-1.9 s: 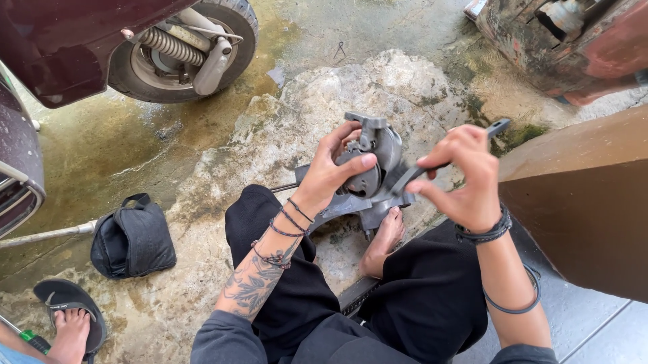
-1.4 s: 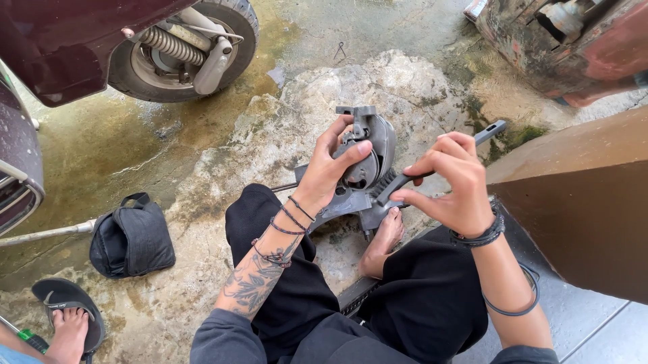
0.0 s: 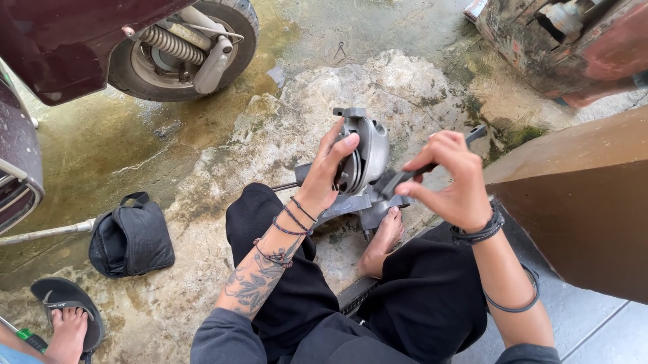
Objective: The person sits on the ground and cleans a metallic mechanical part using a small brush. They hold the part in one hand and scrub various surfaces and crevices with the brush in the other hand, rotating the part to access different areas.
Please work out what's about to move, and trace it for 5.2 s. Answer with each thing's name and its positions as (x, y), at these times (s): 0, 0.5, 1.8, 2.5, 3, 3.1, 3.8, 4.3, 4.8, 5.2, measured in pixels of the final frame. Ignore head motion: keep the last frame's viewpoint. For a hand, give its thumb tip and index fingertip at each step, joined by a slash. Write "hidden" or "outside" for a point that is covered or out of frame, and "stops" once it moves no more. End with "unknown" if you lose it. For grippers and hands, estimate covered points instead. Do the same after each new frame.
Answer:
rounded silver metal gear selector housing: (361, 152) (360, 156) (355, 157) (357, 160) (368, 165) (368, 164) (360, 159) (357, 156) (363, 159) (367, 163)
small black-handled wire brush: (427, 165) (419, 172) (440, 153) (432, 163) (444, 157) (445, 157) (435, 164) (423, 168) (426, 167) (444, 157)
left hand: (364, 137)/(364, 114) (350, 129)/(386, 141) (345, 141)/(362, 120) (370, 170)/(360, 128) (383, 173)/(377, 136) (381, 171)/(378, 139) (365, 146)/(369, 130) (354, 132)/(361, 123) (363, 137)/(361, 135) (369, 128)/(377, 140)
right hand: (389, 191)/(406, 169) (378, 206)/(394, 181) (402, 165)/(418, 150) (399, 182)/(410, 162) (410, 176)/(424, 158) (410, 177)/(426, 158) (384, 186)/(408, 166) (375, 194)/(394, 175) (376, 199)/(395, 178) (397, 177)/(418, 160)

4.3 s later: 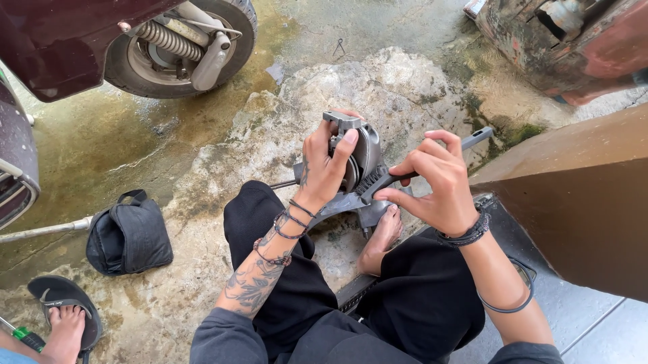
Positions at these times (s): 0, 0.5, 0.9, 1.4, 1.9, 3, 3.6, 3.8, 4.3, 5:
rounded silver metal gear selector housing: (355, 154) (362, 157) (366, 161) (365, 162) (355, 155) (336, 149) (353, 157) (354, 157) (357, 164) (360, 158)
small black-handled wire brush: (422, 166) (425, 165) (443, 155) (437, 163) (422, 172) (416, 168) (408, 186) (413, 167) (418, 188) (396, 182)
left hand: (352, 129)/(360, 121) (361, 135)/(360, 132) (368, 126)/(376, 137) (344, 121)/(381, 121) (329, 113)/(369, 112) (308, 112)/(344, 101) (330, 127)/(356, 113) (331, 126)/(357, 108) (342, 137)/(369, 97) (344, 133)/(359, 91)
right hand: (373, 192)/(392, 173) (375, 197)/(394, 176) (396, 175)/(417, 158) (390, 187)/(411, 166) (372, 204)/(391, 183) (371, 185)/(390, 170) (382, 188)/(392, 178) (402, 159)/(403, 155) (391, 190)/(395, 179) (350, 195)/(384, 124)

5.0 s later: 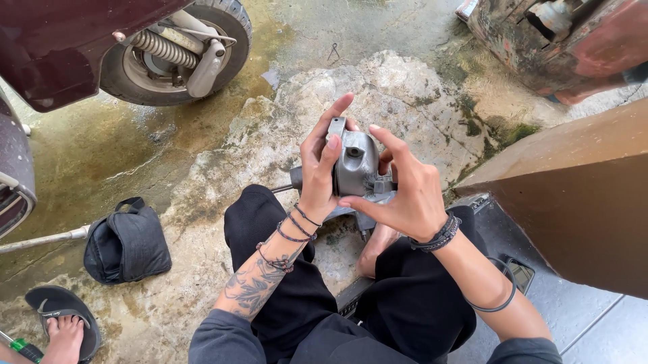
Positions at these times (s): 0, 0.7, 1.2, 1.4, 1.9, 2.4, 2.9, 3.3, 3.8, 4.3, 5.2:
rounded silver metal gear selector housing: (353, 162) (372, 149) (428, 152) (442, 145) (441, 151) (439, 145) (436, 145) (435, 146) (425, 148) (434, 147) (431, 146)
small black-handled wire brush: (390, 184) (414, 169) (431, 170) (426, 179) (426, 175) (429, 166) (426, 167) (424, 168) (419, 167) (424, 167) (425, 166)
left hand: (337, 137)/(351, 95) (297, 139)/(342, 96) (331, 205)/(376, 143) (393, 216)/(405, 141) (394, 227)/(412, 160) (401, 228)/(415, 167) (402, 217)/(413, 148) (407, 214)/(419, 152) (404, 208)/(414, 148) (383, 206)/(403, 138) (405, 221)/(417, 150)
right hand: (345, 198)/(376, 127) (366, 184)/(387, 121) (460, 135)/(413, 124) (468, 116)/(409, 120) (468, 120)/(416, 122) (465, 121)/(423, 122) (460, 119)/(418, 117) (463, 128)/(420, 121) (448, 123)/(414, 124) (459, 120)/(415, 122) (458, 124)/(432, 129)

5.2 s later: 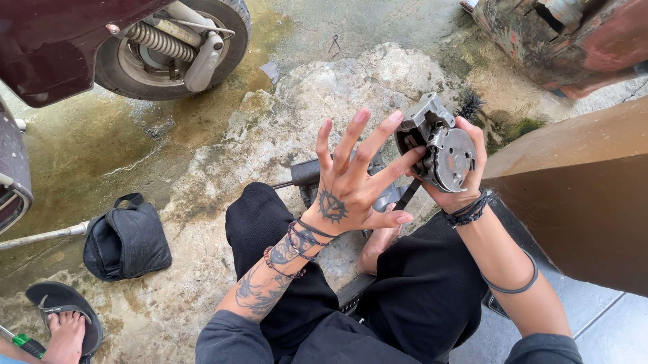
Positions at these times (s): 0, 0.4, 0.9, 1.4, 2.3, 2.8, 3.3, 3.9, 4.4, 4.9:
rounded silver metal gear selector housing: (436, 145) (437, 145) (433, 142) (433, 143) (424, 147) (411, 161) (412, 157) (400, 160) (402, 168) (401, 170)
small black-handled wire brush: (429, 165) (430, 165) (426, 165) (426, 165) (421, 167) (415, 171) (414, 176) stops
left hand: (411, 224)/(423, 149) (404, 222)/(415, 150) (407, 215)/(415, 146) (398, 212)/(412, 148) (424, 210)/(404, 141) (427, 211)/(399, 148) (419, 201)/(399, 159) (420, 207)/(401, 154) (419, 213)/(390, 170) (418, 208)/(386, 171)
right hand: (464, 122)/(437, 126) (465, 121)/(431, 121) (461, 119)/(431, 121) (463, 122)/(434, 123) (447, 123)/(408, 125) (438, 129)/(393, 147) (433, 126)/(406, 139) (415, 127)/(395, 143) (428, 122)/(383, 139) (429, 128)/(384, 161)

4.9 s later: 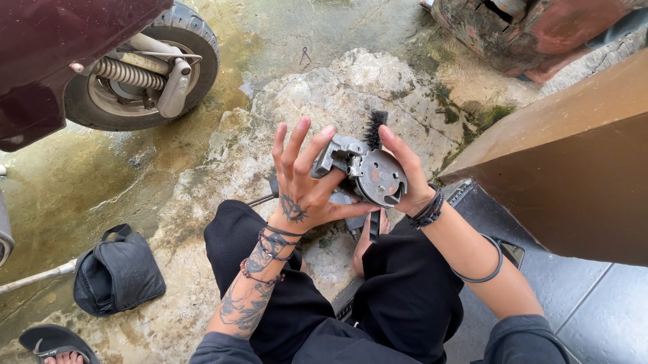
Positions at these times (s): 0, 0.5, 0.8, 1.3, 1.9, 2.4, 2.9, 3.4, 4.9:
rounded silver metal gear selector housing: (364, 171) (358, 158) (338, 175) (338, 164) (344, 166) (334, 169) (334, 182) (349, 187) (343, 173)
small black-handled wire brush: (378, 179) (394, 149) (376, 161) (378, 151) (377, 162) (382, 164) (381, 166) (388, 157) (386, 162)
left hand: (379, 205)/(346, 173) (354, 164)/(326, 120) (346, 155)/(331, 132) (325, 149)/(326, 119) (327, 166)/(328, 133) (296, 159)/(314, 135) (298, 167)/(325, 142) (318, 187)/(332, 152) (324, 174)/(337, 133)
right hand: (384, 127)/(348, 164) (368, 146)/(353, 128) (347, 168)/(335, 144) (348, 163)/(337, 137) (355, 163)/(341, 129) (366, 196)/(335, 139) (374, 225)/(333, 151) (388, 167)/(344, 144) (382, 208)/(338, 147)

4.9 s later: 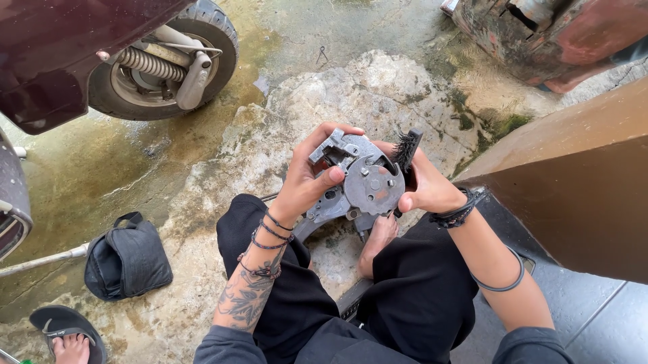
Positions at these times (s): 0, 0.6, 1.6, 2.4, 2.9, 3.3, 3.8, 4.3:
rounded silver metal gear selector housing: (362, 173) (373, 171) (354, 163) (342, 152) (345, 161) (342, 164) (343, 162) (337, 159)
small black-handled wire brush: (406, 164) (409, 148) (418, 138) (407, 149) (402, 166) (405, 152) (397, 175) (400, 161)
left hand: (346, 172)/(358, 133) (373, 197)/(370, 131) (363, 188)/(363, 128) (366, 178)/(334, 113) (374, 189)/(343, 125) (373, 190)/(347, 129) (372, 189)/(346, 127) (365, 186)/(337, 123)
right hand: (401, 209)/(357, 147) (410, 155)/(371, 138) (436, 121)/(402, 106) (390, 142)/(391, 136) (384, 164)/(387, 156) (390, 149)/(393, 143) (378, 178)/(382, 169) (385, 161)/(389, 153)

